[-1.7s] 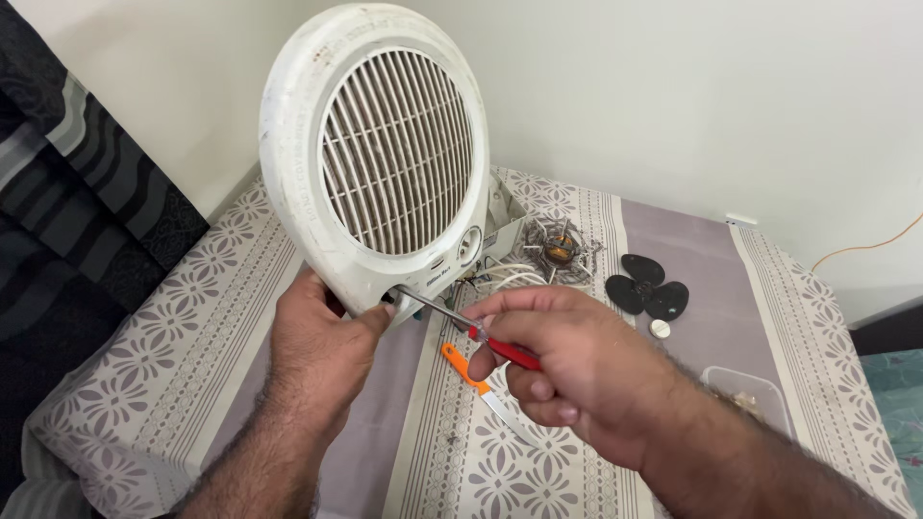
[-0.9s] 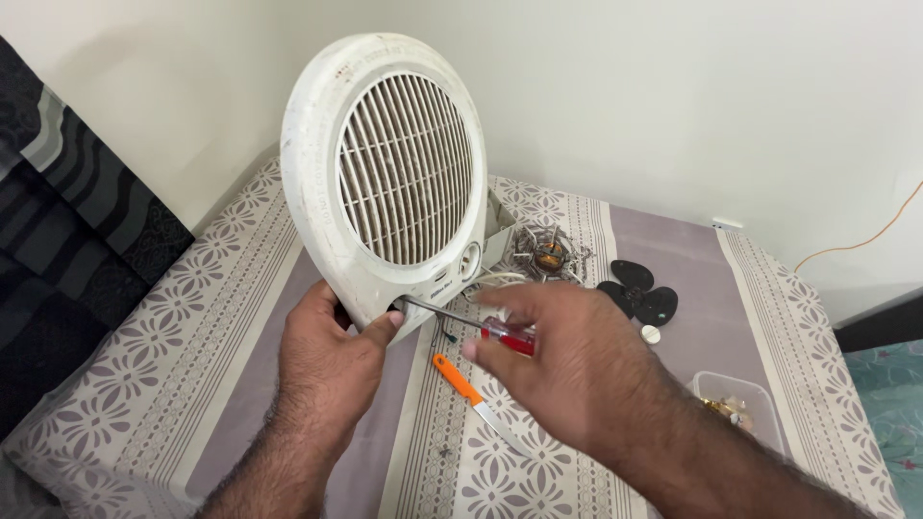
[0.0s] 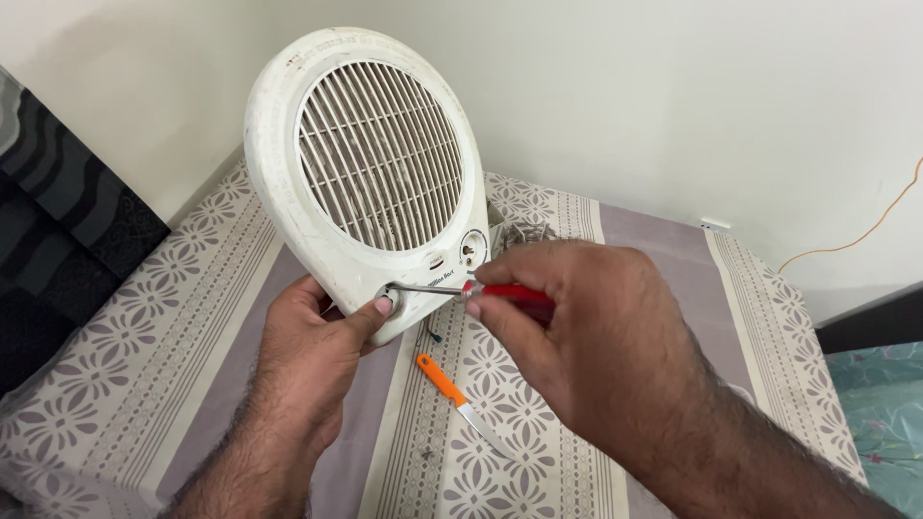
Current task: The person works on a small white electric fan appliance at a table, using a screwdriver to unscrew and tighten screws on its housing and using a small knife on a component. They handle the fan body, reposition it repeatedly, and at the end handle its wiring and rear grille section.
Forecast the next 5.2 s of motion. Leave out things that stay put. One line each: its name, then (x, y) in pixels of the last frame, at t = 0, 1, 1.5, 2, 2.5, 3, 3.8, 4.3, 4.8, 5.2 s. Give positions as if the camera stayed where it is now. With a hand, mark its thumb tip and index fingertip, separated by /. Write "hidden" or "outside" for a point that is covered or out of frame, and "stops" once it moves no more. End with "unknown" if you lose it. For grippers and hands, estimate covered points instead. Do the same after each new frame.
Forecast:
white fan heater front cover with grille: (371, 180) (373, 182) (351, 203) (335, 215) (342, 200) (360, 192) (361, 212) (356, 223) (359, 228) (348, 226)
red-handled screwdriver: (473, 291) (459, 289) (436, 305) (427, 325) (443, 312) (462, 305) (474, 332) (469, 341) (477, 341) (467, 340)
left hand: (389, 294)/(380, 280) (385, 283)/(372, 271) (364, 301)/(355, 288) (346, 314)/(336, 299) (354, 302)/(344, 288) (372, 294)/(360, 280) (378, 318)/(362, 303) (371, 328)/(359, 312) (378, 330)/(365, 316) (366, 328)/(356, 312)
right hand: (469, 309)/(482, 303) (461, 312)/(459, 288) (431, 326)/(462, 317) (443, 343)/(471, 352) (471, 333)/(497, 368) (487, 315)/(494, 335) (474, 353)/(476, 327) (465, 357)/(479, 327) (474, 350)/(486, 304) (498, 353)/(503, 337)

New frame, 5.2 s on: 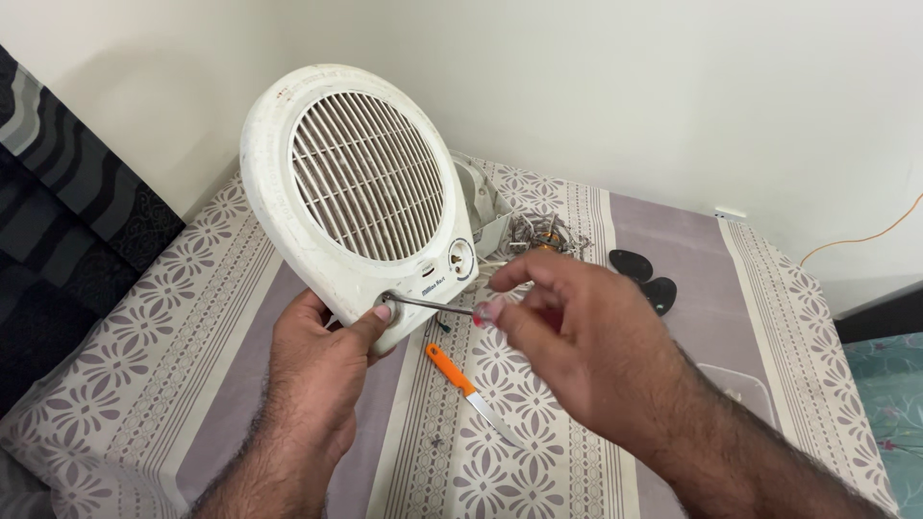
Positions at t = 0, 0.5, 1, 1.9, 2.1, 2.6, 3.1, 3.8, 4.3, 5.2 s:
white fan heater front cover with grille: (362, 199) (343, 200) (324, 203) (329, 187) (323, 210) (383, 288) (462, 310) (553, 311) (552, 304) (566, 295)
red-handled screwdriver: (483, 314) (476, 322) (463, 328) (507, 308) (545, 310) (636, 398) (682, 428) (714, 442) (706, 451) (713, 466)
left hand: (381, 302)/(370, 287) (370, 307)/(360, 292) (354, 315)/(342, 295) (370, 298)/(361, 279) (367, 308)/(358, 292) (416, 363)/(407, 353) (492, 380)/(482, 373) (575, 415)/(563, 390) (589, 430)/(569, 388) (601, 435)/(575, 386)
right hand: (516, 326)/(520, 312) (489, 343)/(492, 307) (492, 337)/(497, 327) (513, 316)/(516, 309) (557, 315)/(555, 309) (642, 405)/(642, 405) (687, 433)/(692, 440) (741, 455)/(718, 449) (725, 464)/(706, 456) (731, 467)/(721, 482)

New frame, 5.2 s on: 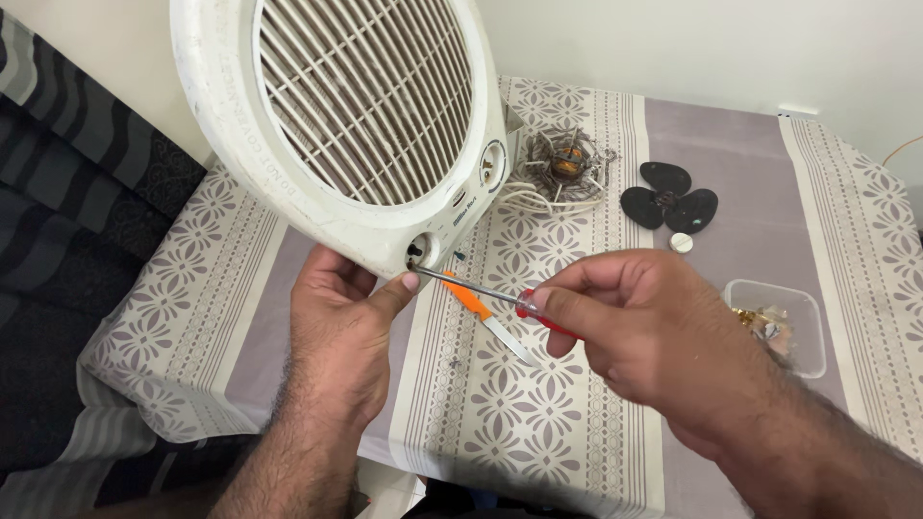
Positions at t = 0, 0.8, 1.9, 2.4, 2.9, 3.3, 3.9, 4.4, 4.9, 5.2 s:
white fan heater front cover with grille: (355, 123) (393, 114) (352, 114) (359, 108) (374, 85) (384, 69) (372, 76) (375, 81) (373, 81) (388, 87)
red-handled screwdriver: (526, 303) (526, 313) (513, 302) (521, 302) (544, 286) (562, 267) (549, 270) (550, 277) (548, 264) (545, 262)
left hand: (415, 280)/(391, 231) (420, 275)/(402, 221) (410, 276)/(385, 226) (414, 270)/(391, 223) (429, 257)/(404, 205) (442, 242)/(418, 190) (436, 248)/(410, 197) (434, 250)/(408, 194) (431, 248)/(405, 189) (431, 251)/(399, 186)
right hand: (539, 301)/(540, 322) (521, 336)/(502, 298) (496, 324)/(531, 314) (525, 334)/(552, 326) (554, 298)/(576, 271) (602, 245)/(587, 272) (581, 263)/(571, 273) (567, 257)/(564, 263) (560, 252)/(560, 244) (550, 282)/(562, 248)

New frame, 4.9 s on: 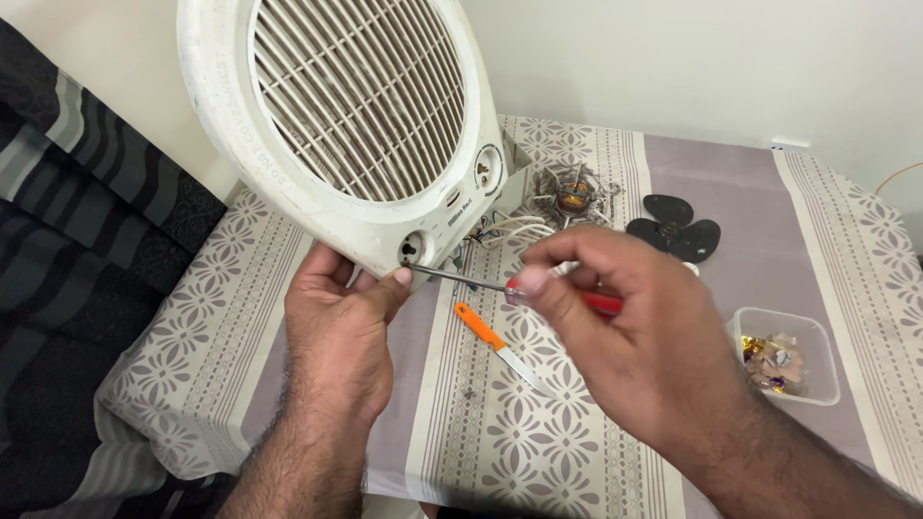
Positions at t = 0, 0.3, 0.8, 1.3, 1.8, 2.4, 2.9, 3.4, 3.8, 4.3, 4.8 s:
red-handled screwdriver: (518, 291) (512, 289) (519, 290) (519, 299) (511, 302) (515, 312) (510, 302) (511, 305) (512, 313) (507, 304) (527, 318)
left hand: (407, 277)/(383, 220) (408, 280)/(377, 217) (406, 277)/(374, 214) (398, 278)/(371, 223) (395, 279)/(367, 217) (395, 280)/(368, 215) (391, 280)/(365, 220) (385, 281)/(363, 222) (385, 280)/(359, 216) (385, 280)/(358, 214) (394, 276)/(364, 212)
right hand: (527, 279)/(530, 271) (517, 308)/(529, 275) (535, 307)/(534, 283) (549, 307)/(533, 287) (520, 319)/(524, 288) (531, 318)/(524, 302) (534, 304)/(528, 294) (546, 275)/(520, 294) (527, 318)/(523, 303) (516, 322)/(511, 301) (536, 331)/(524, 321)

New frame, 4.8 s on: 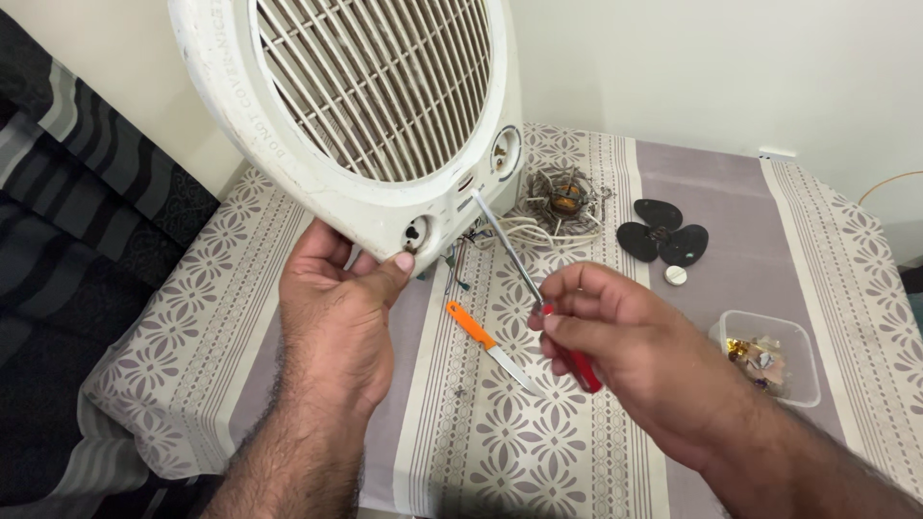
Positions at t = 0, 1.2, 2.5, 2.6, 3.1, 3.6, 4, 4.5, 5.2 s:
white fan heater front cover with grille: (361, 107) (417, 92) (350, 201) (356, 200) (389, 209) (382, 219) (416, 228) (419, 247) (399, 297)
red-handled screwdriver: (547, 308) (513, 224) (617, 335) (599, 328) (509, 280) (489, 284) (494, 305) (541, 353) (639, 349)
small black rotary switch: hidden hidden hidden hidden hidden hidden hidden (500, 338) (603, 345)
small dark screw: (410, 249) (474, 247) (580, 346) hidden hidden hidden hidden hidden hidden
left hand: (409, 259)/(379, 192) (468, 259)/(436, 191) (382, 312)/(366, 276) (384, 312)/(369, 276) (392, 300)/(388, 260) (379, 303)/(370, 266) (399, 312)/(411, 279) (401, 331)/(417, 302) (382, 376)/(377, 341)
right hand: (556, 321)/(543, 311) (484, 247)/(488, 246) (583, 344)/(589, 338) (565, 339)/(572, 334) (489, 249)/(489, 267) (460, 271)/(466, 262) (451, 308)/(460, 300) (510, 350)/(510, 344) (611, 345)/(612, 347)

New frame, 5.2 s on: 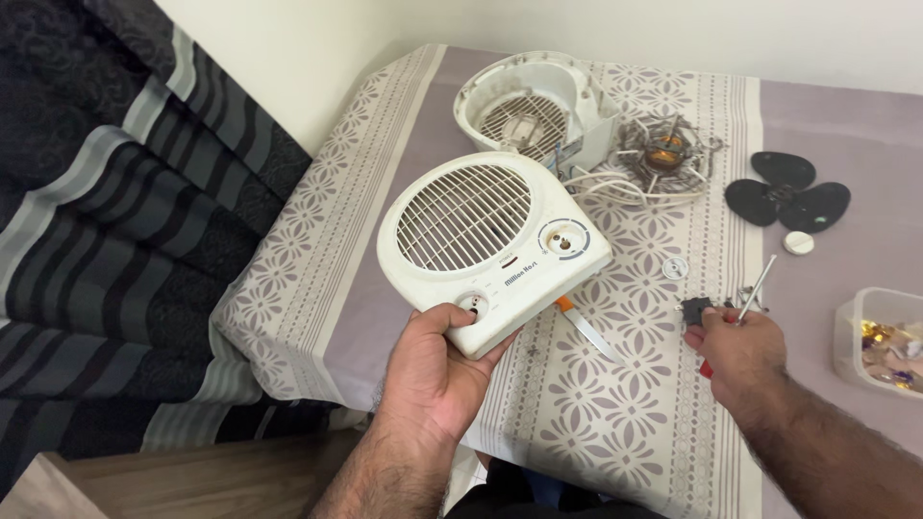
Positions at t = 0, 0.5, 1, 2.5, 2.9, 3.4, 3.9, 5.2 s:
white fan heater front cover with grille: (486, 245) (466, 253) (474, 256) (479, 268) (513, 253) (554, 167) (582, 135) (478, 154)
red-handled screwdriver: (740, 317) (760, 305) (746, 312) (854, 260) (799, 270) (711, 255) (698, 254) (659, 334)
small black rotary switch: (697, 310) (712, 297) (703, 314) (704, 314) (704, 314) hidden hidden hidden
white round control knob: (674, 268) (674, 268) (674, 268) (799, 265) (810, 275) (826, 290) stops
left hand: (468, 318)/(463, 287) (450, 328)/(439, 293) (454, 332)/(440, 295) (466, 344)/(445, 299) (497, 332)/(477, 286) (513, 273)/(487, 191) (497, 232)/(448, 242) (538, 288)/(496, 227)
right hand: (707, 311)/(707, 313) (723, 300)/(727, 300) (718, 312)/(723, 311) (782, 307)/(794, 309) (766, 268)/(776, 264) (681, 232)/(662, 231) (666, 228)/(670, 240) (666, 355)/(647, 329)

